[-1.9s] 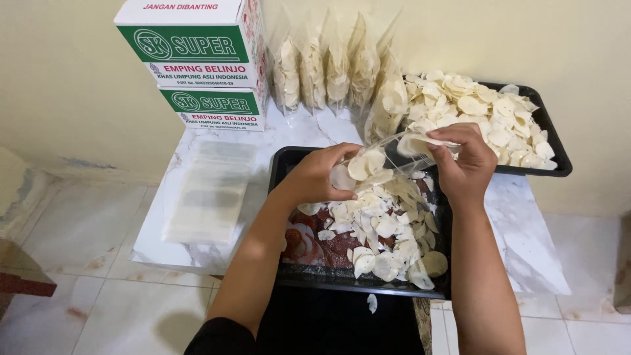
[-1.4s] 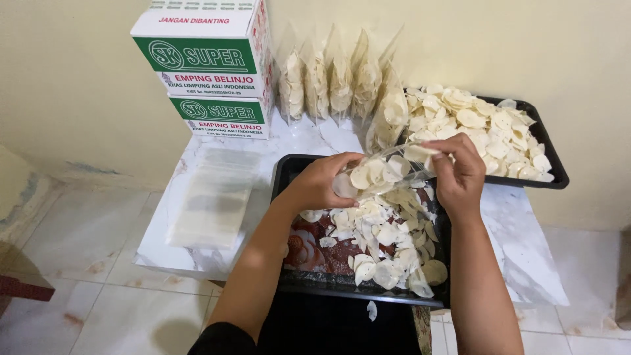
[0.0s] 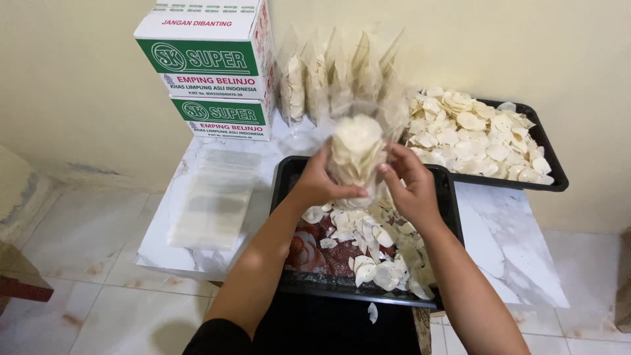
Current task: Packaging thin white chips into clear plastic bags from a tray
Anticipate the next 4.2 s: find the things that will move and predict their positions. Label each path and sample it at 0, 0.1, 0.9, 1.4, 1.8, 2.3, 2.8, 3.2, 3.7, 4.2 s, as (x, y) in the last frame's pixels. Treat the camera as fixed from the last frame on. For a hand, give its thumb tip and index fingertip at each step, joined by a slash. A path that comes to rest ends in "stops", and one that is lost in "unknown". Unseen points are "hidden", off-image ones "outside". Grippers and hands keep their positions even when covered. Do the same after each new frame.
clear plastic bag partly filled with chips: (355, 155) (356, 153) (335, 140) (335, 138) (335, 139) (336, 138) (336, 139) stops
left hand: (365, 196)/(350, 141) (363, 196)/(351, 145) (356, 167)/(332, 132) (359, 167)/(336, 132) (361, 168)/(334, 134) (360, 168)/(334, 134) (360, 170)/(335, 132) stops
right hand: (384, 167)/(388, 142) (387, 164)/(393, 152) (385, 208)/(393, 183) (389, 199)/(389, 197) (378, 204)/(382, 205) (377, 205)/(372, 187) (375, 202)/(372, 189) stops

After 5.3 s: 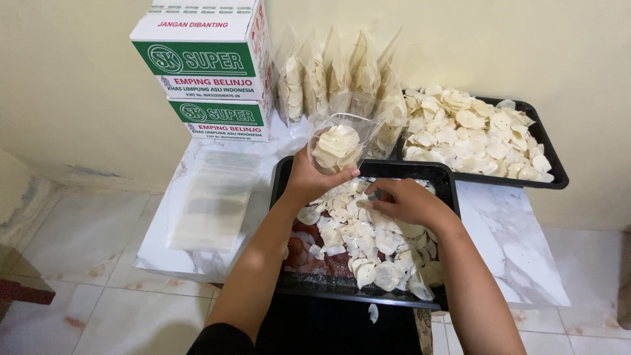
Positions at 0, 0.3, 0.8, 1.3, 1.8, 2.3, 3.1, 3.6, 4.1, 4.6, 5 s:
right hand: (375, 205)/(370, 194) (372, 205)/(369, 195) (377, 213)/(372, 200) (380, 224)/(374, 202) (384, 223)/(376, 199) (381, 220)/(374, 202) (381, 216)/(375, 196) (381, 222)/(374, 197) stops

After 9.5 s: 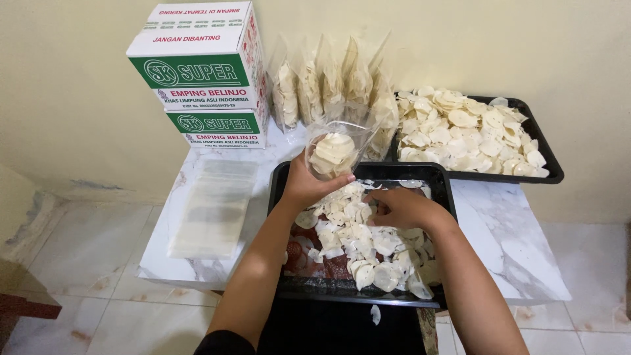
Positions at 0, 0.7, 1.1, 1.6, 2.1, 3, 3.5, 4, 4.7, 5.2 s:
clear plastic bag partly filled with chips: (335, 151) (335, 151) (335, 151) (335, 151) (335, 151) (336, 151) (340, 152) (333, 144) (299, 137) (305, 142)
left hand: (354, 181)/(331, 139) (354, 181)/(330, 140) (354, 181)/(330, 140) (355, 180)/(330, 139) (353, 181)/(331, 140) (355, 181)/(332, 140) (356, 184)/(334, 142) (354, 175)/(327, 135) (324, 157)/(301, 137) (328, 161)/(312, 140)
right hand: (373, 225)/(369, 200) (374, 224)/(370, 200) (376, 225)/(370, 203) (375, 225)/(370, 202) (376, 224)/(369, 202) (374, 224)/(368, 203) (375, 225)/(370, 204) (378, 223)/(373, 205) (399, 193)/(390, 185) (396, 177)/(392, 180)

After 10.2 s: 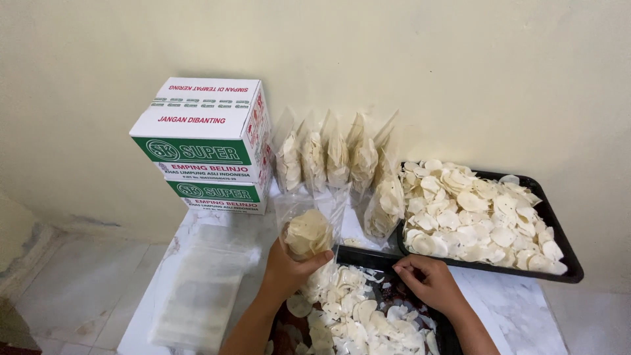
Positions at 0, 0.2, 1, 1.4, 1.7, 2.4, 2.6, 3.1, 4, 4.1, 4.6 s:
clear plastic bag partly filled with chips: (308, 231) (309, 231) (308, 231) (308, 230) (308, 231) (309, 231) (311, 231) (315, 231) (348, 260) stops
handful of thin white chips: hidden hidden hidden hidden hidden hidden hidden hidden (425, 251) (392, 248) hidden
left hand: (329, 257)/(312, 227) (328, 256)/(312, 227) (330, 258)/(311, 226) (329, 257)/(311, 226) (331, 258)/(311, 226) (330, 257)/(313, 226) (332, 256)/(314, 227) (336, 259)/(315, 228) (348, 294)/(345, 241) (349, 300)/(348, 247) (346, 292)/(344, 243)
right hand: (400, 272)/(397, 273) (401, 272)/(397, 273) (400, 272)/(397, 274) (401, 271)/(398, 274) (401, 271)/(398, 274) (400, 272)/(397, 273) (397, 274)/(394, 272) (381, 330)/(361, 301) (418, 250)/(424, 251) (385, 252)/(382, 247) (418, 260)/(414, 241)

